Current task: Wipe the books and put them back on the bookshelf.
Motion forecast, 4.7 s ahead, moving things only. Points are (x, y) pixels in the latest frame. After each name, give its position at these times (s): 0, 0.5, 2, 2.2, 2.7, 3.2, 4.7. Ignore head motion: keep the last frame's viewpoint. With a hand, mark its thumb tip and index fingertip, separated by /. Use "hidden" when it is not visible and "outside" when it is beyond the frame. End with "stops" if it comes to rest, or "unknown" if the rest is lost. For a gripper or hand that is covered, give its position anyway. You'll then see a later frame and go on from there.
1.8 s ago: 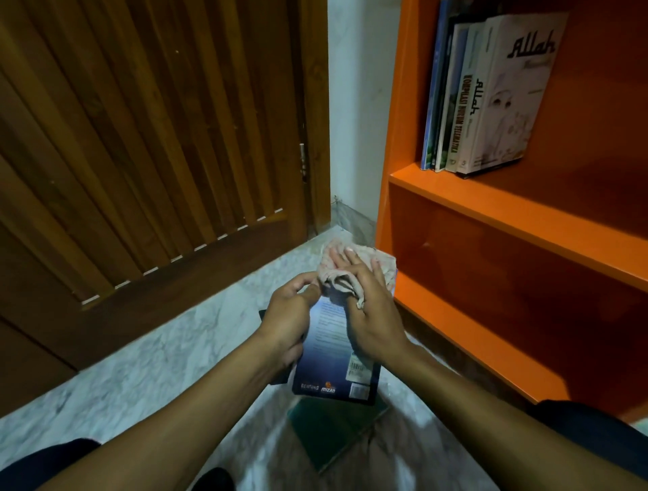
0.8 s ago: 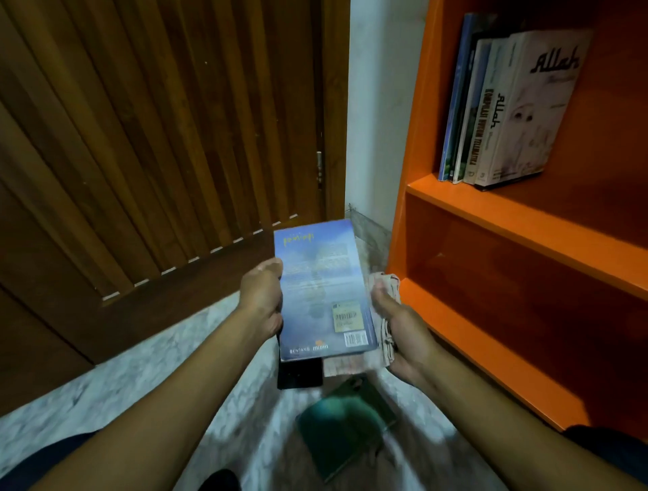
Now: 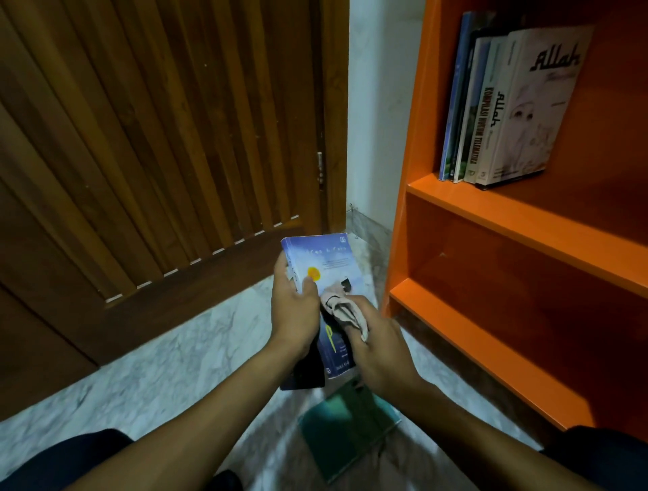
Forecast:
blue paperback book (Sang Pemimpi): (326, 299) (355, 323) (340, 314) (308, 289) (319, 281) (366, 230) (544, 134)
white checked cleaning cloth: (345, 309) (419, 245) (343, 304) (315, 337) (358, 340) (408, 279) (554, 204)
left hand: (309, 276)/(292, 249) (334, 280)/(335, 244) (314, 279)/(312, 249) (272, 266)/(264, 241) (284, 243)/(291, 227) (332, 241)/(334, 234) (459, 178)/(459, 166)
right hand: (345, 319)/(335, 295) (421, 264)/(412, 237) (345, 319)/(332, 292) (325, 351)/(304, 336) (344, 308)/(346, 298) (399, 247)/(401, 244) (572, 166)/(573, 161)

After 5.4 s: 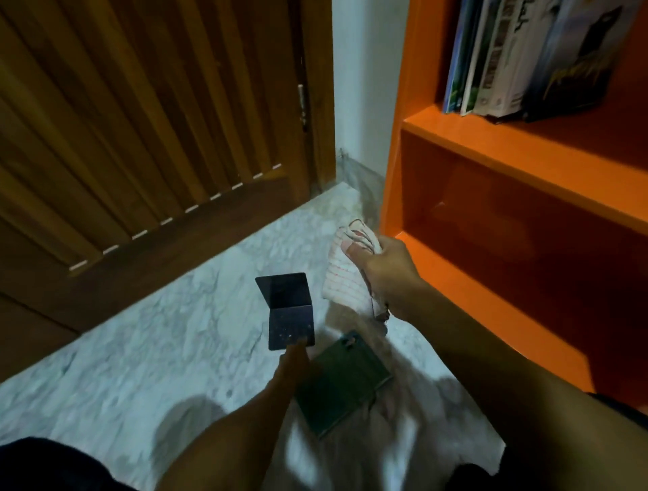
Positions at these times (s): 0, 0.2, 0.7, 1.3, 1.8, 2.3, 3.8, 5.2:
teal green paperback book (Arbitrase Online): (341, 382) (346, 379) (342, 365) (305, 255) (317, 281) (300, 290) (327, 332) (283, 288)
white checked cleaning cloth: (351, 271) (361, 273) (377, 269) (380, 277) (384, 296) (389, 273) (368, 223) (361, 308)
left hand: (322, 363)/(310, 342) (326, 375)/(312, 355) (324, 346)/(324, 348) (278, 247)/(286, 246) (296, 251)/(292, 234) (276, 236)/(283, 232) (305, 261)/(321, 261) (272, 242)/(246, 203)
right hand: (346, 243)/(345, 244) (358, 248)/(365, 257) (372, 249)/(371, 247) (382, 262)/(369, 261) (371, 271)/(356, 261) (387, 251)/(372, 255) (365, 232)/(361, 209) (343, 275)/(345, 264)

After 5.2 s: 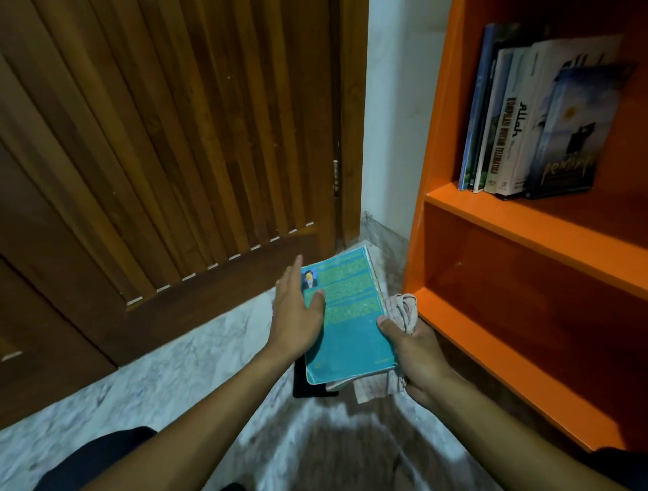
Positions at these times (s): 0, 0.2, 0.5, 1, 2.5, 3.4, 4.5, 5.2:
teal green paperback book (Arbitrase Online): (346, 317) (348, 323) (337, 315) (360, 336) (368, 332) (355, 290) (591, 124) (585, 130)
white checked cleaning cloth: (393, 349) (385, 317) (358, 344) (445, 273) (372, 307) (383, 344) outside outside
left hand: (321, 287)/(301, 254) (358, 295)/(326, 258) (326, 303)/(299, 264) (335, 297)/(334, 259) (346, 288)/(347, 259) (320, 261)/(332, 248) (544, 157)/(535, 153) (543, 171)/(527, 152)
right hand: (378, 319)/(379, 310) (367, 325)/(371, 310) (349, 346)/(348, 333) (441, 272)/(437, 258) (369, 322)/(355, 287) (376, 312)/(378, 291) outside outside

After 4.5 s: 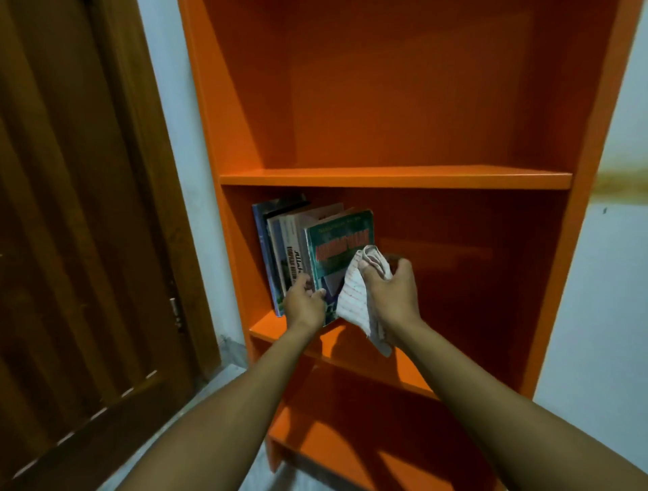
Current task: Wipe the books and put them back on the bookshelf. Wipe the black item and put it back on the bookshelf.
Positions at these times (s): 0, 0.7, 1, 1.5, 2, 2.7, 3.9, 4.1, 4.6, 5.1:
white checked cleaning cloth: (361, 296) (376, 301) (318, 353) (208, 471) (223, 478) (236, 437) outside (172, 480) (198, 454) outside
left hand: (316, 292)/(311, 287) (325, 295)/(312, 282) (272, 348)/(273, 333) outside outside (93, 467)/(104, 472) (98, 451)/(114, 446) (68, 455)/(86, 450) (120, 446)/(134, 442) (73, 449)/(86, 438)
right hand: (361, 259)/(377, 260) (380, 266)/(390, 273) (316, 318)/(324, 314) (214, 444)/(211, 447) (227, 456)/(219, 460) (233, 435)/(230, 430) outside (178, 469)/(159, 445) (200, 483)/(208, 426) outside

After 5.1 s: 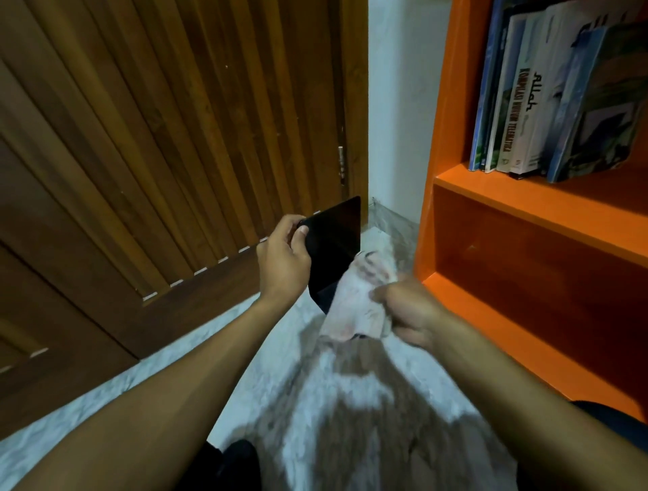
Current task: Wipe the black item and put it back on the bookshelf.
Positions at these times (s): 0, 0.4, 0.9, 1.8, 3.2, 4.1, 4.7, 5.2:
white checked cleaning cloth: (358, 298) (380, 275) (367, 307) (376, 364) (388, 334) (397, 299) (404, 257) (353, 313)
black L-shaped metal bookend: (335, 255) (358, 274) (362, 266) (337, 274) (346, 290) (356, 274) (380, 312) (359, 287)
left hand: (303, 225)/(309, 222) (320, 227)/(327, 223) (324, 225)/(333, 224) (283, 220)/(292, 213) (300, 229)/(310, 216) (329, 244)/(322, 214) (366, 271)/(378, 263) (322, 244)/(339, 248)
right hand: (374, 301)/(357, 285) (398, 294)/(390, 274) (353, 328)/(347, 289) (390, 337)/(382, 335) (385, 315)/(368, 312) (396, 294)/(398, 274) (395, 271)/(403, 233) (362, 340)/(323, 315)

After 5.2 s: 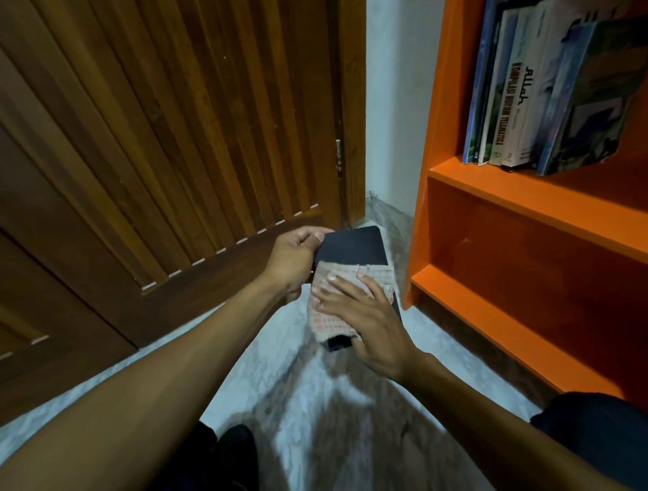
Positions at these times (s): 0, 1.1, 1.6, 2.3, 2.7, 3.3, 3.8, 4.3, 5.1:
white checked cleaning cloth: (347, 299) (374, 316) (401, 298) (395, 265) (350, 290) (371, 294) (354, 312) (375, 385) (399, 437)
black L-shaped metal bookend: (353, 273) (326, 290) (359, 289) (364, 302) (363, 269) (335, 285) (331, 268) (346, 286) (396, 287)
left hand: (318, 233)/(334, 236) (271, 253)/(268, 232) (339, 280)/(353, 262) (346, 275)/(358, 262) (333, 259)/(339, 256) (307, 253)/(319, 249) (298, 241)/(309, 233) (323, 244)/(336, 240) (382, 243)/(397, 242)
right hand: (356, 324)/(318, 301) (378, 286)/(370, 291) (405, 267)/(398, 262) (387, 281)/(394, 249) (355, 318)/(337, 290) (386, 303)/(377, 278) (364, 326)/(348, 304) (379, 391)/(380, 391) (456, 326)/(461, 342)

